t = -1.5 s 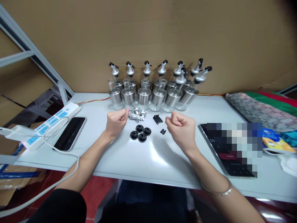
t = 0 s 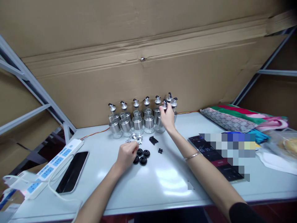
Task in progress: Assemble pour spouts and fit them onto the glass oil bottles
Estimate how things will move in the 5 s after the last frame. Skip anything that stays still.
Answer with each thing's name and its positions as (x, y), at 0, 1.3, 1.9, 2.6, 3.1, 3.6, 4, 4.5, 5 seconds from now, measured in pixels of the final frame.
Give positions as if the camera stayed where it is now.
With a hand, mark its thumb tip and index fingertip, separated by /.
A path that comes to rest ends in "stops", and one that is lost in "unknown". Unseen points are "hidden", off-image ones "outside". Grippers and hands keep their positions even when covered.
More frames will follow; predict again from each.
glass oil bottle with steel sleeve: (160, 121) (148, 148) (152, 156) (154, 151) (150, 146) (162, 121) (161, 120) (159, 122) (159, 122)
silver and black pour spout: (165, 105) (145, 120) (150, 115) (159, 113) (162, 116) (168, 107) (166, 109) (166, 100) (144, 143)
left hand: (132, 147)/(136, 153) (155, 166)/(145, 162) (160, 194)/(145, 165) (156, 174)/(145, 160) (155, 168)/(141, 155) (143, 151)/(143, 144) (141, 148)/(142, 140) (135, 142)/(134, 135) (147, 151)/(145, 145)
right hand: (160, 107)/(162, 103) (139, 108)/(141, 122) (146, 100)/(145, 116) (157, 104)/(158, 109) (151, 128)/(155, 127) (160, 111)/(163, 112) (160, 112)/(161, 112) (163, 100)/(160, 90) (141, 142)/(143, 138)

